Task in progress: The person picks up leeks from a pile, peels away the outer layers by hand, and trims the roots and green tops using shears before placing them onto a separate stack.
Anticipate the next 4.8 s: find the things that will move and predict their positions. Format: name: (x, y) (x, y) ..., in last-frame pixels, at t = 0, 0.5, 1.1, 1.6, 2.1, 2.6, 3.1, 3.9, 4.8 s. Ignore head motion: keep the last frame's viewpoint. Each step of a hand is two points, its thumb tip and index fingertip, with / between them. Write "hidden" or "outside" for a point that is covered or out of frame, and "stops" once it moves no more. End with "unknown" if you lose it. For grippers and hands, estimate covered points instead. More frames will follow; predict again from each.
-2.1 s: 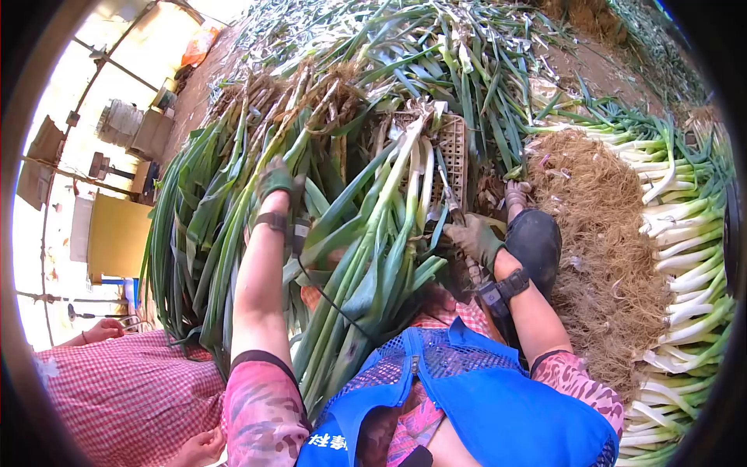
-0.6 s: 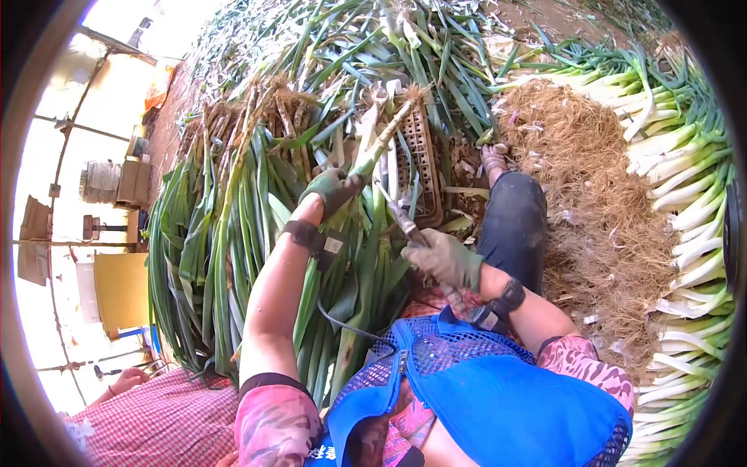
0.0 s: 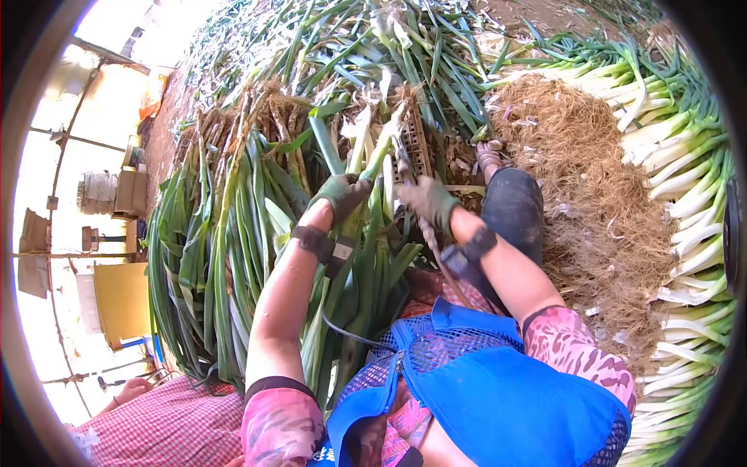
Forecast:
metal trimming tool with hose: (405, 170) (410, 143) (402, 161) (581, 112) outside hidden hidden outside outside
single leek with roots: (362, 187) (366, 184) (370, 195) (377, 299) (377, 299) (377, 299) (377, 299) (377, 299) (455, 213)
bunch of peeled leeks: (362, 239) (362, 239) (362, 239) (362, 239) (362, 239) (362, 239) (362, 239) (362, 239) (252, 218)
left hand: (368, 184)/(362, 186) (361, 187)/(363, 194) (379, 195)/(370, 201) (242, 179)/(244, 152) (538, 288)/(545, 266) outside (383, 354)/(384, 346) (313, 175)/(311, 169) (261, 188)/(265, 193)
right hand: (395, 191)/(412, 195) (398, 157)/(408, 174) (399, 175)/(411, 172) (584, 81)/(574, 55) (420, 261)/(386, 116) (539, 299)/(572, 271) (646, 229)/(642, 210) (445, 214)/(442, 213) (458, 171)/(448, 171)

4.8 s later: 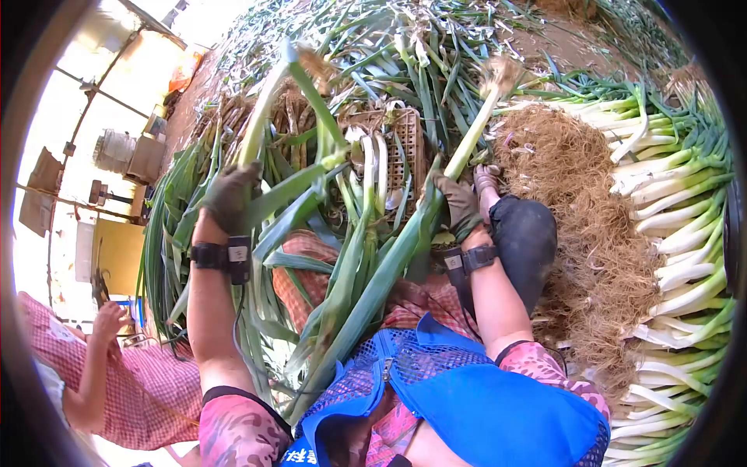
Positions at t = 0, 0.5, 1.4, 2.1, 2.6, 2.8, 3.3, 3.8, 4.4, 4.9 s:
bunch of peeled leeks: (243, 187) (322, 199) (281, 204) (175, 230) (274, 205) (255, 206) (252, 213) (276, 217) (260, 256) (245, 255)
peeled leek skin scraps: hidden hidden hidden hidden hidden hidden (319, 71) (343, 128) (371, 68) (397, 21)
left hand: (256, 164)/(259, 169) (342, 182)/(342, 181) (300, 202)/(295, 194) (171, 196)/(179, 190) (285, 160)/(293, 160) (259, 166)/(263, 167) (268, 192)/(275, 180) (302, 215)/(288, 190) (254, 285)/(286, 234) (249, 283)/(279, 241)
right hand: (437, 179)/(428, 179) (317, 240)/(321, 219) (293, 166)/(284, 162) (334, 171)/(333, 170) (276, 215)/(275, 188) (336, 190)/(347, 175) (257, 261)/(272, 207) (318, 90)/(327, 62) (342, 122)/(340, 105) (384, 51)/(388, 50)

